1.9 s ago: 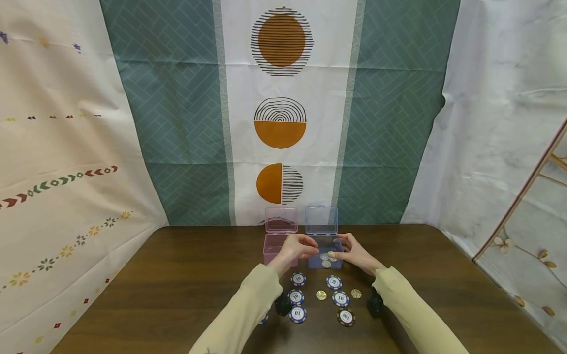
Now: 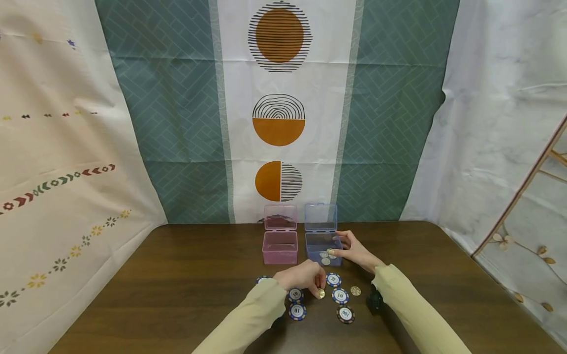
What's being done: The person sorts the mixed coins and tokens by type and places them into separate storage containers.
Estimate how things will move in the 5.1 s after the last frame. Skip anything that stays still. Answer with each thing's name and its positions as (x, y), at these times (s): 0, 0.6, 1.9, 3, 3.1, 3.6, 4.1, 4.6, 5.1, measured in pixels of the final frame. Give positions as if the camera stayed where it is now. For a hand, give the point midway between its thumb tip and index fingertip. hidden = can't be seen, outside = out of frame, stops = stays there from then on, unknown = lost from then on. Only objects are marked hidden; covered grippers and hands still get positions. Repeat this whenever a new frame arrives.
gold coin: (321, 293) (320, 293) (323, 272) (314, 237) (315, 237) hidden hidden hidden hidden
left hand: (319, 294) (319, 292) (318, 270) (309, 237) (310, 236) (311, 234) (311, 235) (314, 242) (326, 259)

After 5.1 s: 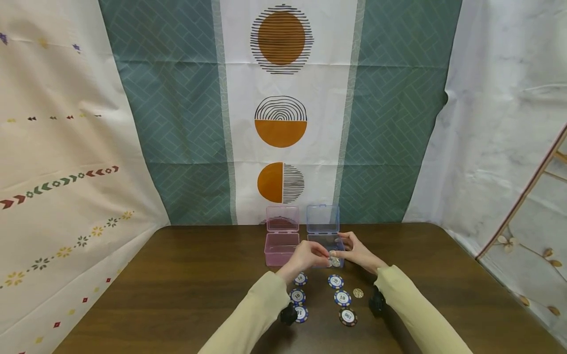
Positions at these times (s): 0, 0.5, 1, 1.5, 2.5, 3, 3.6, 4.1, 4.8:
gold coin: (358, 293) (358, 293) (358, 293) (358, 292) (359, 293) (362, 297) (357, 290) (348, 277) (330, 245)
left hand: (327, 260) (339, 275) (350, 288) (356, 291) (356, 294) (361, 296) (356, 289) (345, 276) (326, 243)

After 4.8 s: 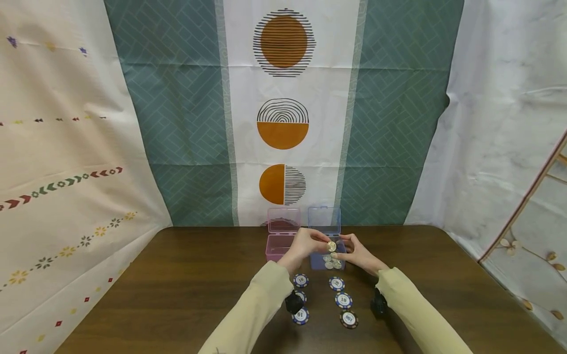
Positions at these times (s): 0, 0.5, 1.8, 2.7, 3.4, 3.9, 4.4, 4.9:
gold coin: (331, 247) (319, 235) hidden hidden hidden hidden hidden hidden
left hand: (327, 244) (315, 234) (310, 231) (290, 228) (271, 231) (266, 237) (268, 241) (270, 244)

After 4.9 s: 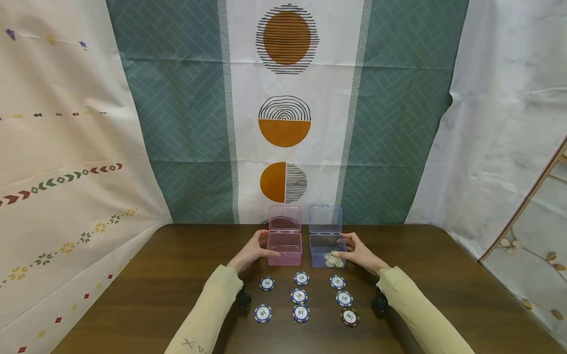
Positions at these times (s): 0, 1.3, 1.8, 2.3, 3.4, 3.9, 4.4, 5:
right hand: (336, 245) (337, 244) (347, 237) (350, 244) (336, 280) stops

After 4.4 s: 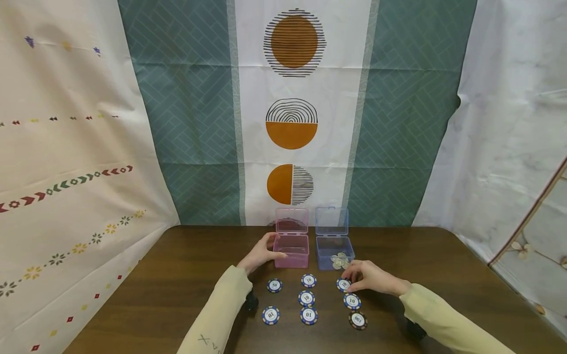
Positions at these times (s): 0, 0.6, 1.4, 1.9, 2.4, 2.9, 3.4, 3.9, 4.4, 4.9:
blue and white poker chip: (344, 285) (345, 285) (346, 283) (342, 269) (326, 250) (304, 240) (294, 240) (293, 252) stops
right hand: (342, 286) (342, 285) (344, 284) (340, 271) (324, 253) (301, 242) (291, 241) (292, 237) (299, 242) (305, 261)

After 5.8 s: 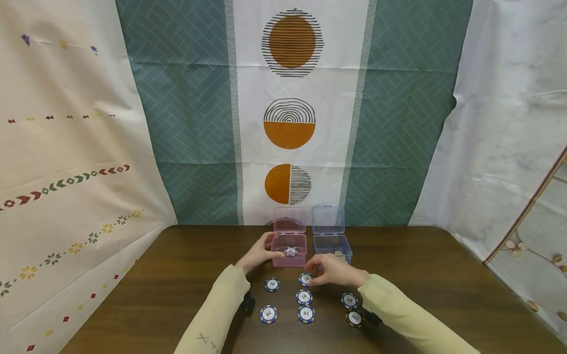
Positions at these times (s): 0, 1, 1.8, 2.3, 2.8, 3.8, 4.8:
blue and white poker chip: (306, 279) (305, 281) (306, 282) (306, 281) (303, 271) (299, 239) (293, 252)
right hand: (305, 278) (302, 281) (305, 284) (303, 282) (301, 273) (296, 241) (289, 241)

